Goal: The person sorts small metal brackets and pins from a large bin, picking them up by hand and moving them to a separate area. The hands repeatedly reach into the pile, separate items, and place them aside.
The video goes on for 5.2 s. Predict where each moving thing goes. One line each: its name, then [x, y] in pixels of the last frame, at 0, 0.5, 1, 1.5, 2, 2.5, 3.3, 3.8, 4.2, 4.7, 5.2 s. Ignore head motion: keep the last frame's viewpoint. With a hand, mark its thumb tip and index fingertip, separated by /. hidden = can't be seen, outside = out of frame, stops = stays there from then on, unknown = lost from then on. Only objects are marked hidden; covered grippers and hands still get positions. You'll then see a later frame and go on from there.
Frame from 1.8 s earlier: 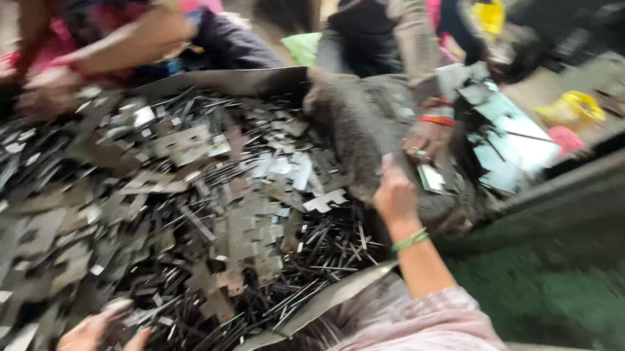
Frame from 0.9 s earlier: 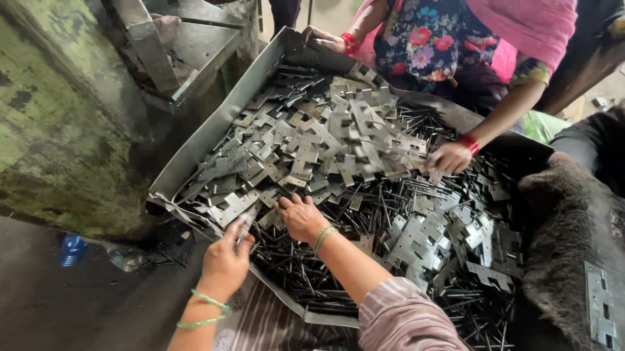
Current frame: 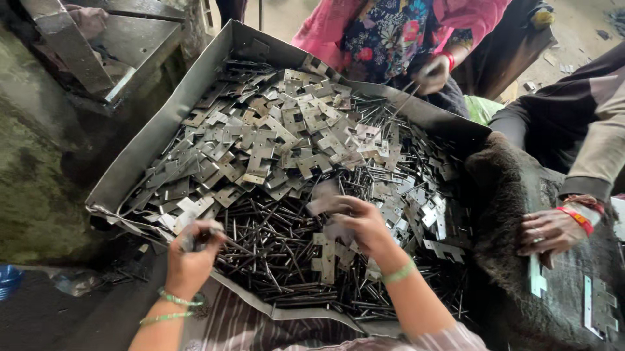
notched steel hinge: [200, 237] [313, 231] [566, 291] [543, 295] hidden hidden hidden hidden hidden hidden hidden
notched steel hinge: hidden hidden hidden [271, 208] [289, 207] [415, 295] [360, 238] [558, 274] [548, 294] stops
notched steel hinge: hidden hidden hidden hidden hidden hidden hidden hidden hidden [359, 236] [443, 259]
left hand: [222, 232]/[218, 229] [304, 235]/[309, 233] [256, 176]/[223, 162] [245, 227]/[247, 221] [277, 244]/[286, 205] [290, 212]/[297, 208] [345, 247]/[346, 233] [268, 208]/[260, 197] [284, 205]/[283, 199] [295, 218]/[289, 211] [296, 217]/[294, 207]
right hand: [336, 220]/[330, 202] [329, 271]/[322, 234] [546, 299]/[564, 282] [348, 260]/[372, 232] [356, 268]/[352, 248] [435, 306]/[414, 295] [365, 272]/[365, 240] [540, 299]/[563, 279] [375, 261]/[360, 233] [343, 279]/[349, 238] [439, 264]/[439, 256]

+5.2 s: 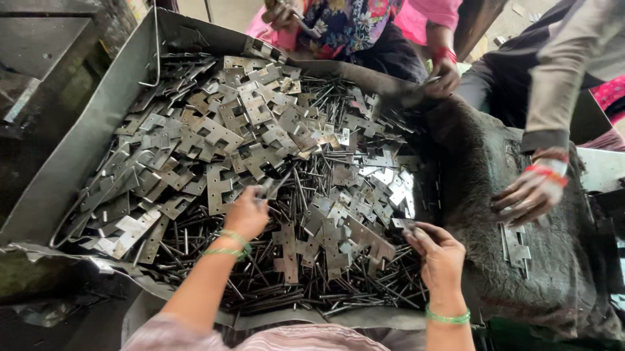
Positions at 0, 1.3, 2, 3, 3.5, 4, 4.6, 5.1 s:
notched steel hinge: [408, 227] [323, 239] [522, 250] [522, 250] hidden hidden hidden hidden
notched steel hinge: hidden hidden [408, 228] [410, 233] [296, 244] [514, 228] [516, 240] [516, 240]
notched steel hinge: hidden hidden hidden hidden hidden hidden [336, 213] [359, 221]
left hand: [262, 202]/[260, 192] [303, 239]/[305, 230] [224, 214]/[215, 200] [239, 196]/[235, 192] [291, 223]/[306, 219] [170, 234]/[145, 208] [201, 223]/[212, 198] [257, 213]/[261, 210]
right hand: [411, 229]/[410, 220] [337, 252]/[329, 225] [406, 229]/[421, 226] [420, 234]/[415, 227] [306, 267]/[304, 224] [503, 226]/[522, 209] [345, 246]/[328, 219] [363, 224]/[355, 210]

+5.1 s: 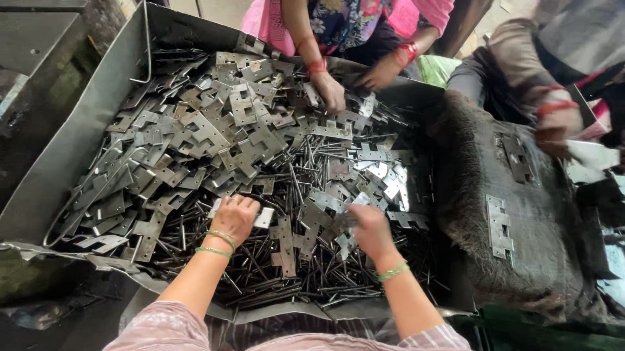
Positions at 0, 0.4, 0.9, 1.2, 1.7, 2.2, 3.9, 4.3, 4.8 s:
notched steel hinge: [352, 216] [372, 199] [375, 203] [572, 230] [543, 250] stops
shiny notched steel hinge: hidden hidden hidden hidden [273, 170] [208, 194] [482, 240] [583, 252] [574, 257]
left hand: [250, 212]/[254, 208] [255, 196]/[270, 190] [269, 172]/[254, 163] [254, 169]/[225, 154] [248, 180]/[234, 156] [152, 170]/[197, 157] [267, 174]/[265, 163] [224, 188]/[225, 165] [267, 205]/[269, 198]
right hand: [355, 220]/[347, 206] [364, 217]/[359, 201] [382, 219]/[381, 200] [550, 239]/[576, 222] [372, 223]/[376, 202] [331, 226]/[326, 211] [451, 252]/[438, 234] [559, 268]/[583, 247] [334, 246]/[337, 216]

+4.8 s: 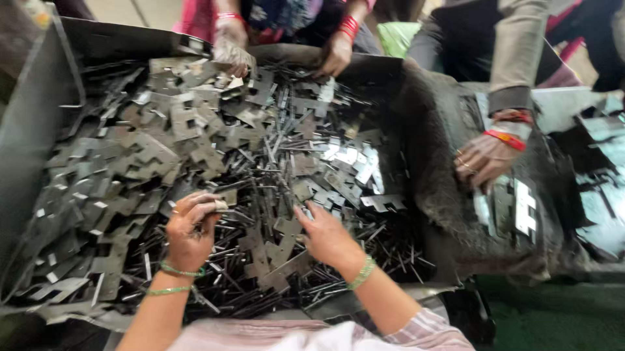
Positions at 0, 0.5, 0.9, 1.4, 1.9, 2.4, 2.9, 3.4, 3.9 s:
notched steel hinge: hidden [318, 221] [359, 230] [301, 202] [320, 200] [346, 225] [466, 183] [475, 204] hidden
notched steel hinge leaf: hidden hidden [257, 191] [247, 207] [231, 210] hidden hidden hidden hidden
notched steel hinge: hidden [286, 266] [286, 266] [286, 266] [286, 266] [284, 270] [282, 274] [281, 278] hidden
left hand: [218, 211]/[217, 205] [238, 190]/[234, 169] [263, 195]/[269, 186] [254, 200]/[261, 195] [216, 194]/[235, 181] [273, 190]/[259, 184] [232, 203]/[233, 202] [162, 183]/[166, 174] [230, 218]/[234, 214]
right hand: [301, 237]/[298, 206] [340, 216]/[335, 202] [385, 218]/[387, 204] [309, 212]/[311, 185] [327, 204]/[325, 182] [360, 228]/[348, 206] [456, 200]/[464, 176] [303, 265]/[288, 256] [345, 239]/[334, 229]

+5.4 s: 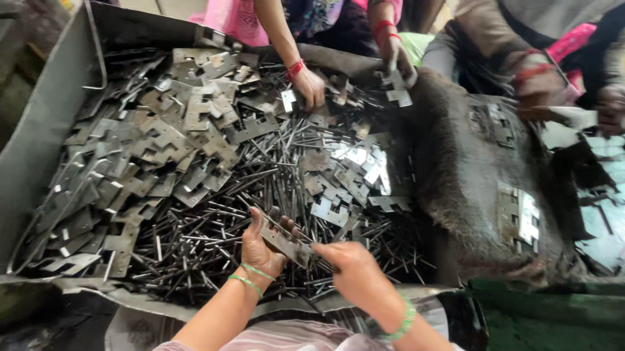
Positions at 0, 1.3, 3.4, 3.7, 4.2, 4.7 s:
U-shaped metal rod: [37, 224] [37, 224] [140, 166] [196, 172] [242, 227] [307, 180]
left hand: [256, 208]/[275, 213] [254, 202]/[286, 212] [153, 175]/[157, 176] [232, 195]/[241, 198] [243, 228]/[242, 214] [220, 240]/[209, 221]
right hand: [340, 271]/[314, 247] [295, 261]/[288, 234] [402, 234]/[403, 205] [295, 242]/[281, 209] [299, 256]/[284, 237] [330, 210]/[344, 176]

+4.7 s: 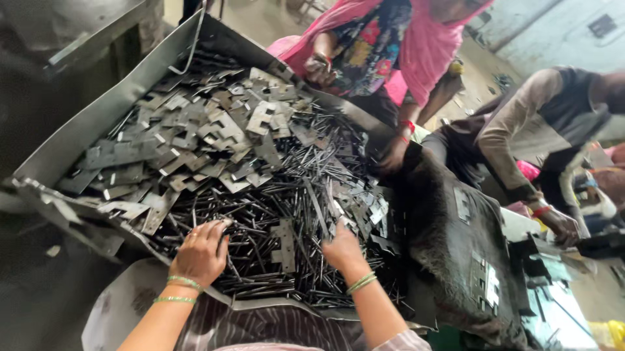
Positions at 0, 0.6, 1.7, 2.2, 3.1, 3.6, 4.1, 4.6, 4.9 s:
U-shaped metal rod: [324, 210] [371, 206] [398, 248] [353, 189] [416, 269] [334, 215] [378, 266] [390, 277] [364, 254]
left hand: [227, 240]/[226, 220] [261, 273]/[259, 237] [246, 277]/[244, 253] [243, 281]/[238, 262] [241, 276]/[242, 261] [240, 273]/[238, 261] [235, 270]/[236, 260] [231, 265]/[232, 255] [235, 264]/[237, 253]
right hand: [326, 244]/[346, 219] [365, 244]/[387, 219] [426, 291]/[421, 257] [361, 219]/[366, 194] [443, 319]/[441, 282] [361, 246]/[352, 213] [399, 322]/[401, 276] [402, 321]/[407, 293] [377, 299]/[382, 276]

